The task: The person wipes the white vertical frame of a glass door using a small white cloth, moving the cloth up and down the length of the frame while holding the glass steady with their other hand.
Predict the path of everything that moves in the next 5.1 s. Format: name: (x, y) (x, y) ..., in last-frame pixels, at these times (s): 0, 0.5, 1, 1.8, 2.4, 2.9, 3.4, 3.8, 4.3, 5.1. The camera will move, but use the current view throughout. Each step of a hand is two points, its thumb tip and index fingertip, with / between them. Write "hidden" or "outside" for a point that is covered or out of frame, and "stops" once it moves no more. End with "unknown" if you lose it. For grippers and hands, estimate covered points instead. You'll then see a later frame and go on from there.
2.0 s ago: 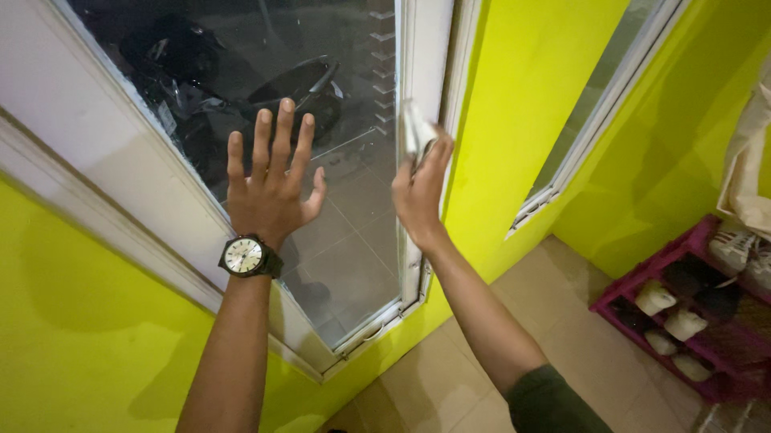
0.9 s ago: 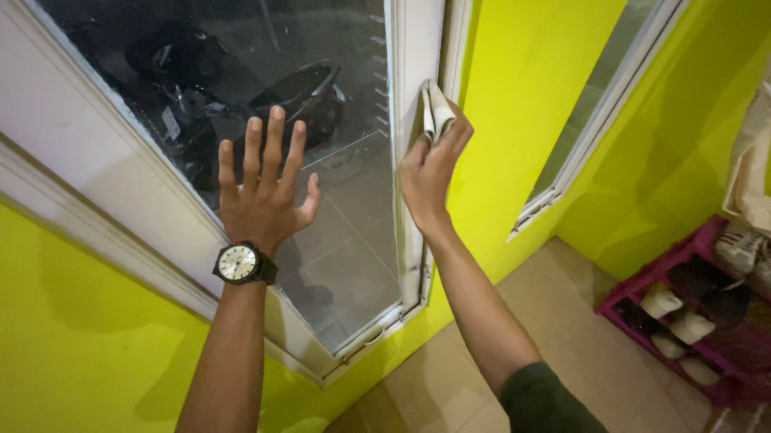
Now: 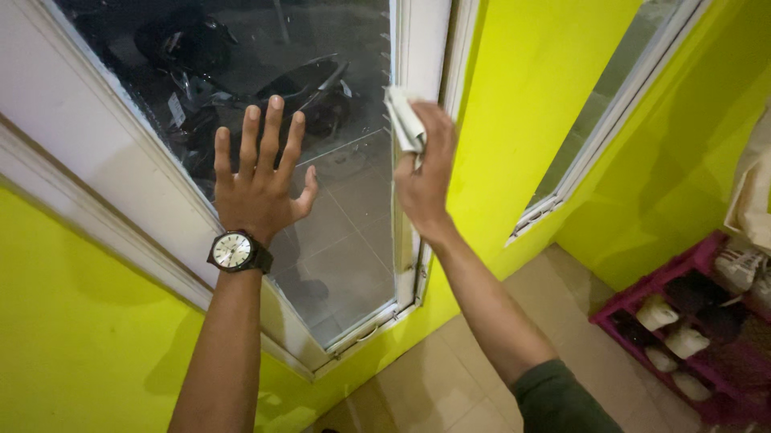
small white cloth: (406, 119) (400, 124) (405, 97) (418, 134) (412, 127) (411, 98) (419, 59) (419, 133) (417, 103) (418, 125)
right hand: (414, 150)/(411, 103) (400, 146)/(390, 118) (407, 123)/(386, 113) (420, 148)/(390, 143) (417, 143)/(388, 141) (417, 120)/(385, 118) (424, 86)/(393, 86) (418, 147)/(394, 144) (419, 125)/(392, 124) (424, 143)/(398, 138)

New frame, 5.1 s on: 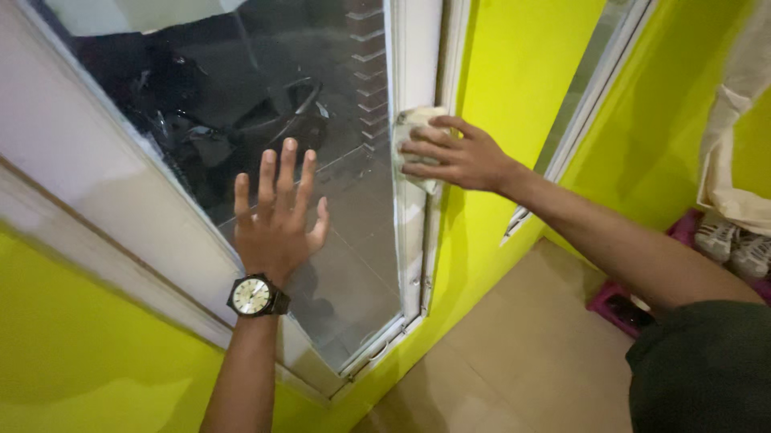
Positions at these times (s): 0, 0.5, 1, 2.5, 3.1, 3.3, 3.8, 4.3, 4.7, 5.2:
small white cloth: (420, 147) (410, 122) (418, 37) (414, 136) (412, 121) (411, 104) (394, 100) (403, 43) (408, 137) (411, 141)
left hand: (316, 197)/(310, 154) (323, 183)/(313, 139) (320, 182)/(322, 135) (321, 181)/(322, 137) (321, 183)/(321, 138) (322, 181)/(320, 136) (319, 174)/(318, 125) (321, 170)/(319, 120) (323, 160)/(320, 110) (326, 203)/(321, 163)
right hand: (426, 163)/(403, 160) (419, 146)/(388, 145) (417, 78)/(391, 74) (416, 153)/(395, 150) (413, 151)/(387, 140) (416, 135)/(387, 124) (411, 127)/(388, 97) (415, 94)/(402, 38) (419, 170)/(407, 125) (419, 172)/(409, 134)

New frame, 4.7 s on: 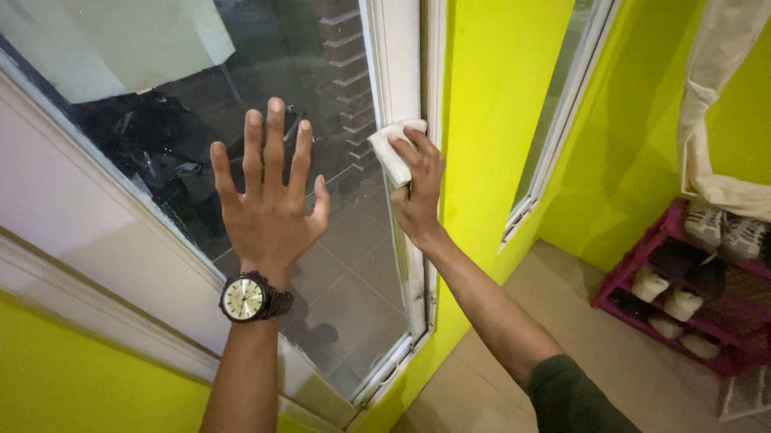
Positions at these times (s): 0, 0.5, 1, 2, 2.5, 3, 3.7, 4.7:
small white cloth: (396, 148) (399, 152) (400, 155) (400, 181) (405, 157) (405, 162) (426, 192) (430, 185)
left hand: (313, 178)/(306, 128) (320, 221)/(311, 181) (323, 237)/(319, 200) stops
right hand: (410, 180)/(394, 136) (410, 182)/(397, 145) (410, 190)/(399, 149) (407, 206)/(393, 175) (412, 190)/(391, 152) (413, 199)/(395, 162) (419, 210)/(432, 185) (422, 205)/(436, 182)

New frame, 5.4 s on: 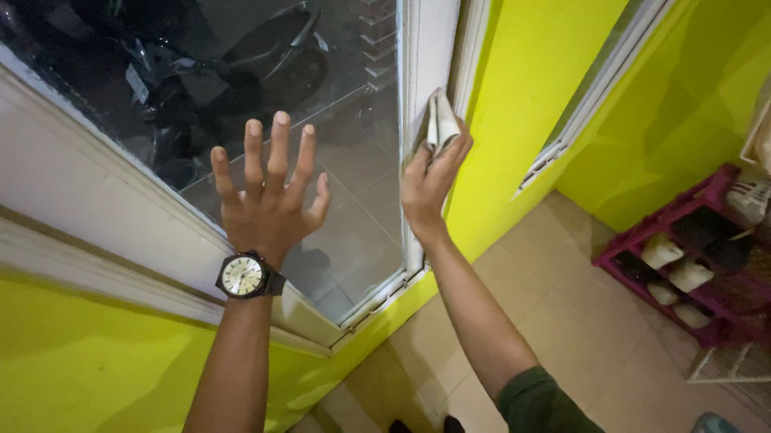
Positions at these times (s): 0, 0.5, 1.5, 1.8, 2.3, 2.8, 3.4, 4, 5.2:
small white cloth: (442, 121) (445, 123) (435, 133) (414, 152) (413, 151) (439, 131) (448, 109) (443, 107) (418, 51)
right hand: (426, 152)/(451, 119) (428, 151)/(454, 119) (423, 160)/(446, 127) (409, 176)/(430, 141) (408, 174)/(432, 139) (423, 155)/(449, 123) (433, 137)/(460, 104) (431, 132)/(455, 95) (425, 102)/(403, 33)

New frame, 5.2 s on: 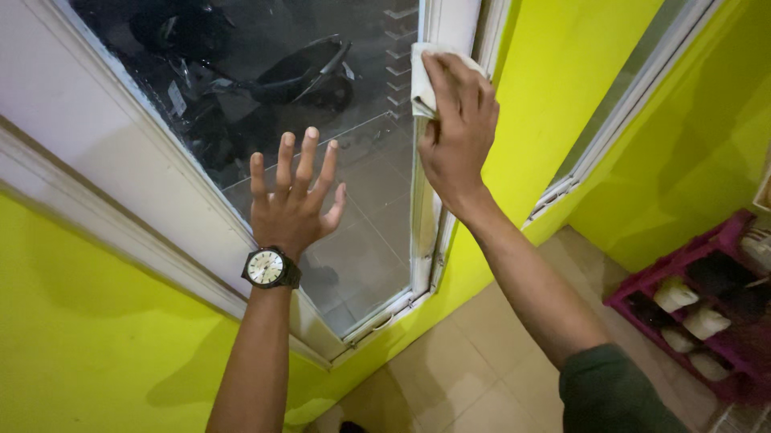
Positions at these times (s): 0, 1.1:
small white cloth: (441, 78) (434, 135)
right hand: (444, 122)/(430, 63) (430, 158)/(411, 153)

